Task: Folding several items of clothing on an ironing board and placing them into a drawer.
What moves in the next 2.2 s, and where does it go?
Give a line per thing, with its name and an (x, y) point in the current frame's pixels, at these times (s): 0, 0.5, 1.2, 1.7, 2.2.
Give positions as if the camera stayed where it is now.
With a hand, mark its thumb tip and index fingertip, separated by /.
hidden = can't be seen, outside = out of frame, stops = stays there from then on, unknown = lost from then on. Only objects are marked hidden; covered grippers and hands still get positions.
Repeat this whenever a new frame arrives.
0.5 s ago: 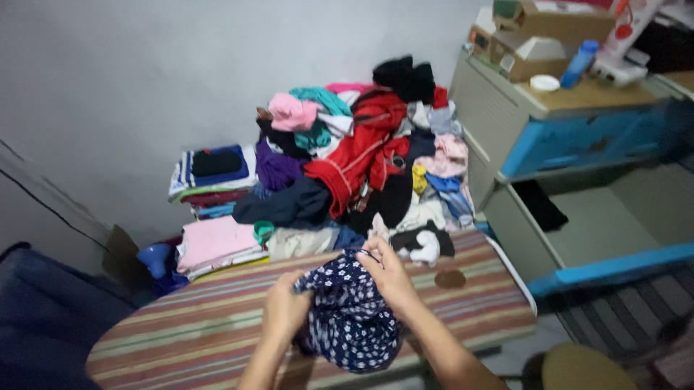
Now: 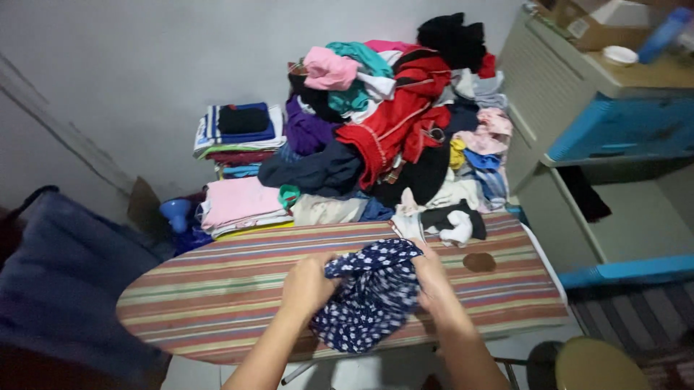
navy floral garment: (369, 295) (344, 258) (311, 251) (360, 265) (322, 218)
left hand: (346, 283)/(339, 259) (309, 232)/(333, 233) (313, 225)/(336, 230) (264, 252)/(267, 251) (200, 231)/(191, 221)
right hand: (403, 253)/(397, 244) (386, 261)/(368, 268) (358, 237)/(351, 240) (482, 196)/(478, 196) (443, 188)/(441, 178)

